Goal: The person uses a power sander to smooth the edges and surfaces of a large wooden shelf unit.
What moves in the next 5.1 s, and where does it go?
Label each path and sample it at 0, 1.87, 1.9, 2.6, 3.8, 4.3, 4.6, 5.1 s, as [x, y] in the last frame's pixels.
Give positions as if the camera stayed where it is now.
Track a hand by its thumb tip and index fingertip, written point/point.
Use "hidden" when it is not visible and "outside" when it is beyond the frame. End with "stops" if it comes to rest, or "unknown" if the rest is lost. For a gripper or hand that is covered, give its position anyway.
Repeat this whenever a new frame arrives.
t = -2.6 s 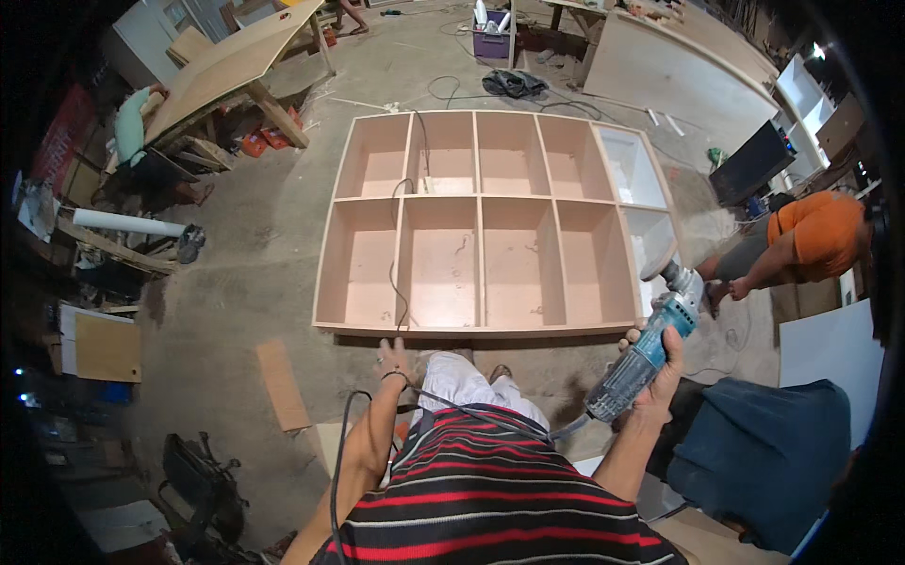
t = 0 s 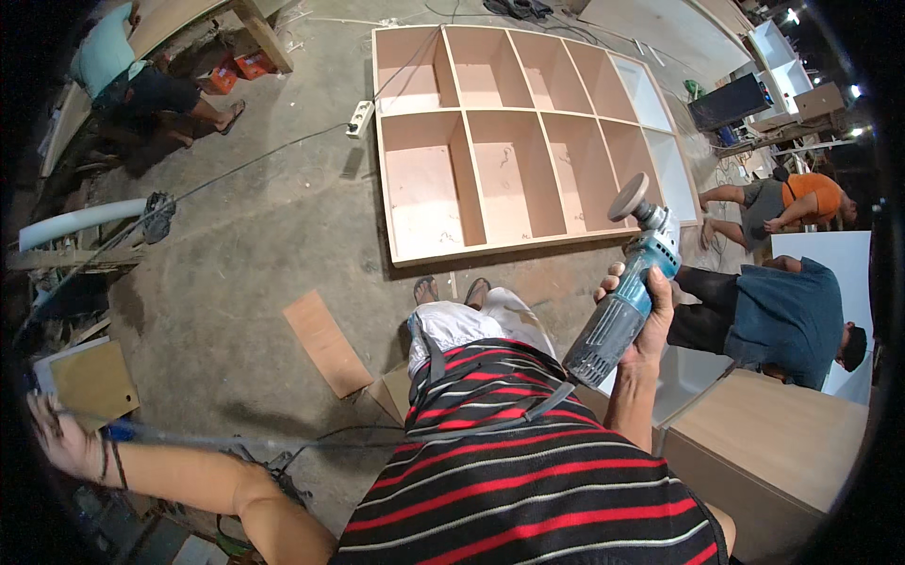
teal power sander: [631, 290] [502, 364] [497, 369] [440, 319] [484, 353] [483, 326] [486, 322] [442, 296]
black power cord: [156, 212] [389, 250] stops
white power strip: [361, 119] [380, 106] stops
left hand: [43, 386]/[35, 368] [430, 415]/[460, 382] [430, 417]/[458, 386] [389, 383]/[399, 359] [445, 395]/[455, 367] [455, 357]/[465, 336] [432, 289]/[432, 263] [406, 250]/[410, 243]
right hand: [657, 268]/[628, 254] [538, 389]/[508, 345] [535, 394]/[507, 350] [477, 338]/[447, 304] [508, 364]/[482, 338] [496, 328]/[485, 317] [480, 317]/[492, 311] [428, 303]/[453, 287]

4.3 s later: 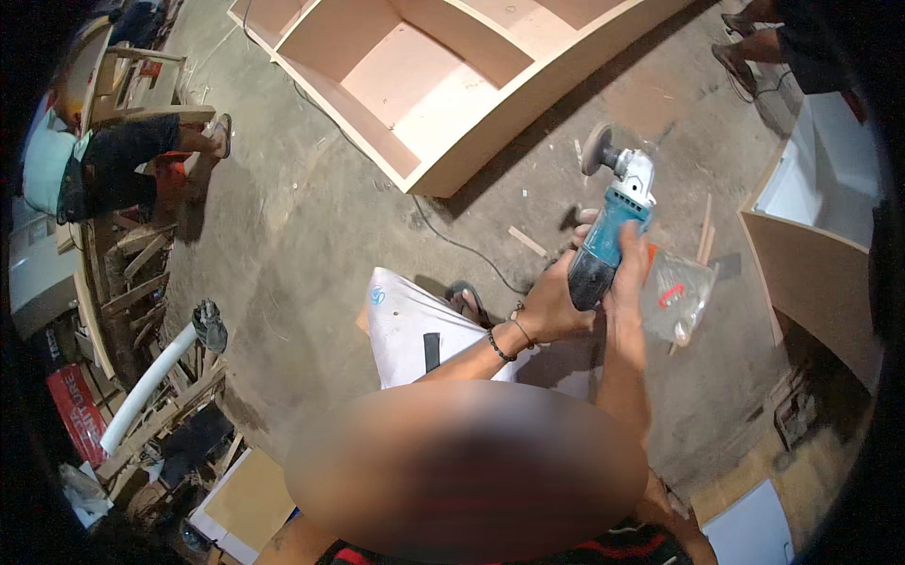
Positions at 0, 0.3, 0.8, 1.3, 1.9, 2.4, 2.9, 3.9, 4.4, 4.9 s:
teal power sander: [614, 226] [614, 215] [512, 213] [467, 210] [462, 209] [459, 213] [469, 205] [565, 143] [555, 176] [542, 178]
left hand: [594, 309]/[591, 260] [489, 211]/[458, 170] [408, 180]/[407, 167] [411, 95]/[395, 95] [414, 100]/[396, 104] [413, 101]/[396, 103] [413, 100]/[396, 103] [404, 103]/[385, 107] [435, 162]/[424, 149] [415, 105]/[404, 119]
right hand: [642, 220]/[607, 206] [600, 213]/[611, 189] [496, 240]/[520, 186] [464, 242]/[480, 192] [461, 240]/[476, 190] [457, 243]/[473, 192] [463, 237]/[480, 186] [543, 157]/[569, 127] [537, 194]/[566, 158] [523, 204]/[552, 164]

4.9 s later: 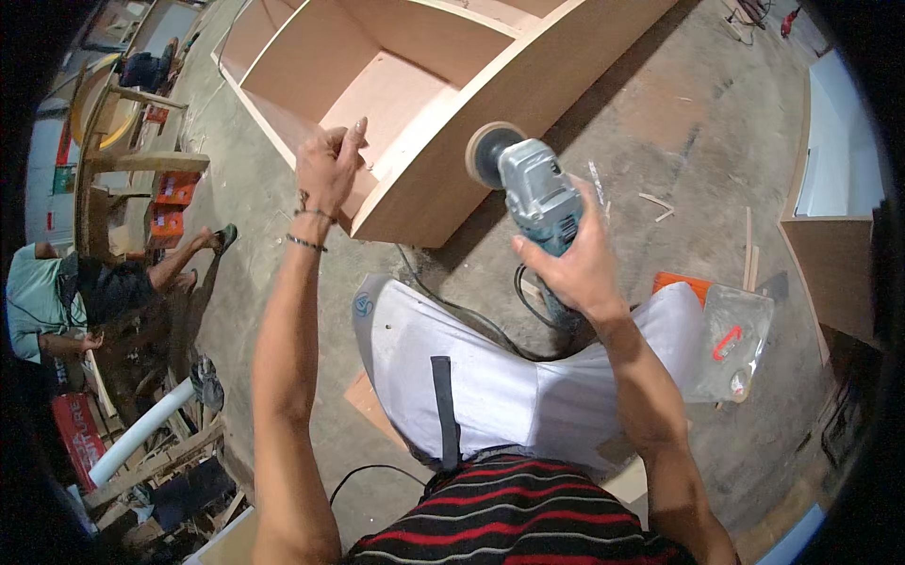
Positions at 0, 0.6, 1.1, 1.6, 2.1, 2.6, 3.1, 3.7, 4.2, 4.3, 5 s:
teal power sander: [539, 201] [420, 253] [501, 173] [598, 83] [660, 115] [660, 120] [702, 58] [640, 77] [591, 85] [588, 86] [639, 26]
left hand: [365, 125]/[358, 147] [368, 134]/[349, 149] [368, 138]/[348, 150] [351, 142]/[334, 157] [343, 141]/[331, 163] [463, 119]/[453, 107] [515, 76]/[500, 78] [485, 124]/[467, 111] [472, 142]/[448, 124] [475, 136]/[449, 124] [462, 145]/[440, 131]
right hand: [514, 243]/[552, 179] [433, 296]/[446, 218] [492, 214]/[521, 147] [578, 103]/[603, 71] [646, 128]/[659, 107] [643, 142]/[668, 111] [683, 67]/[709, 50] [631, 114]/[649, 60] [595, 123]/[607, 64] [593, 124]/[604, 66] [638, 47]/[650, 20]

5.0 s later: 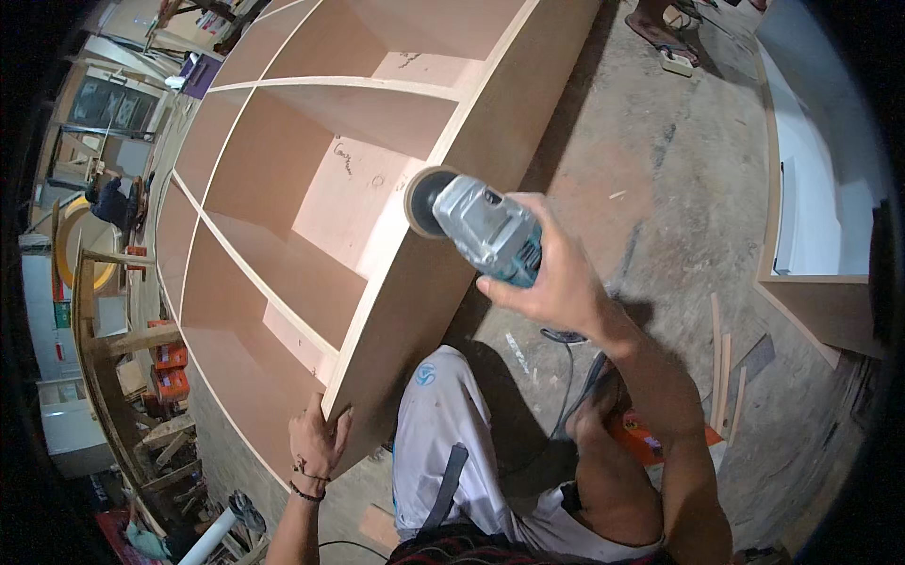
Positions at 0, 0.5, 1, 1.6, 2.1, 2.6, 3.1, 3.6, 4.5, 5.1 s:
teal power sander: [488, 230] [568, 124] [606, 213] [592, 222] [528, 152] [564, 87] [594, 38] [688, 91] outside outside
left hand: [350, 414]/[330, 403] [352, 416]/[331, 402] [390, 262]/[378, 248] [377, 285]/[366, 272] [426, 220]/[398, 219] [418, 226]/[396, 222] [421, 232]/[400, 227] [408, 235]/[396, 238] [419, 235]/[403, 220] [408, 273]/[385, 244]
right hand: [488, 277]/[507, 199] [548, 143]/[566, 110] [585, 242]/[601, 198] [568, 257]/[593, 199] [528, 192]/[540, 126] [557, 115]/[569, 69] [583, 43]/[591, 27] [686, 73]/[677, 74] unknown

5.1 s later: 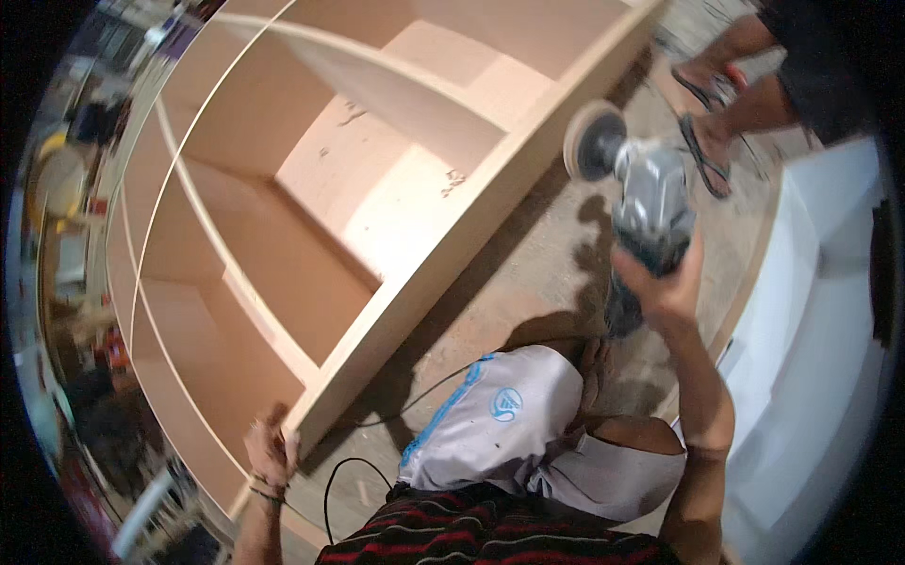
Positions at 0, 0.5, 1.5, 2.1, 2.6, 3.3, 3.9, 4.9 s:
teal power sander: [649, 212] [521, 297] [541, 234] [643, 123] [673, 205] [638, 178] [596, 180] [685, 93]
left hand: [292, 432]/[277, 405] [327, 362]/[300, 360] [326, 366]/[319, 358] [332, 349]/[308, 337] [533, 108]/[532, 77] [457, 216]/[450, 145] [423, 254]/[413, 243] [539, 98]/[530, 67]
right hand: [615, 256]/[650, 198] [521, 345]/[543, 257] [535, 287]/[561, 206] [628, 134]/[641, 103] [660, 221]/[676, 189] [622, 225]/[647, 156] [588, 231]/[611, 150] [678, 94]/[680, 77]

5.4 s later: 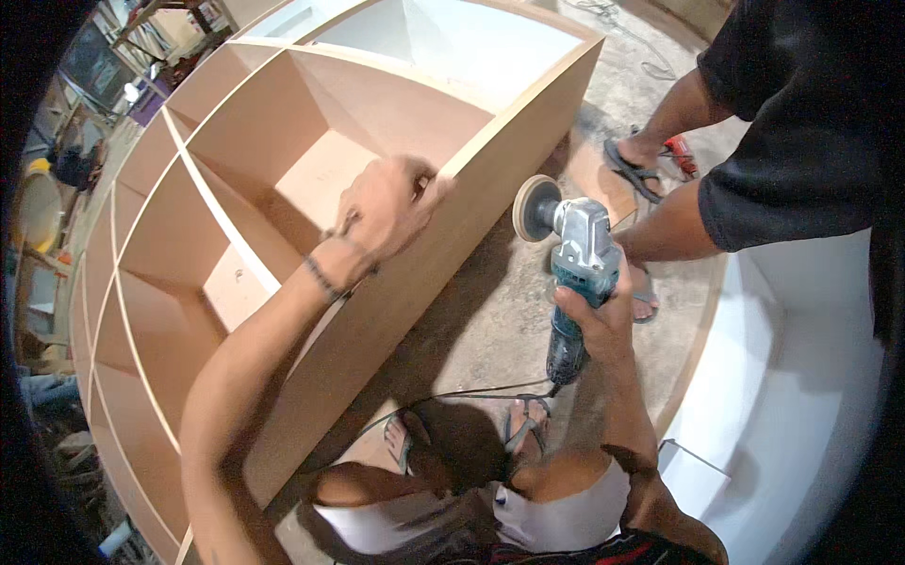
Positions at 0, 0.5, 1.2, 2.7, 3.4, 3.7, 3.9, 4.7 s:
teal power sander: [578, 268] [523, 234] [553, 185] [538, 205] [563, 172] [578, 152] [562, 172] [566, 220]
left hand: [446, 187]/[420, 196] [372, 297]/[357, 290] [359, 304]/[343, 296] [382, 278]/[363, 254] [365, 272]/[354, 266] [362, 271]/[352, 265] [363, 264]/[352, 267] [217, 515]/[208, 539]
right hand: [561, 291]/[583, 249] [508, 291]/[538, 215] [536, 214]/[561, 165] [529, 250]/[551, 187] [546, 195]/[568, 152] [564, 160]/[575, 142] [544, 192]/[561, 159] [565, 253]/[574, 194]

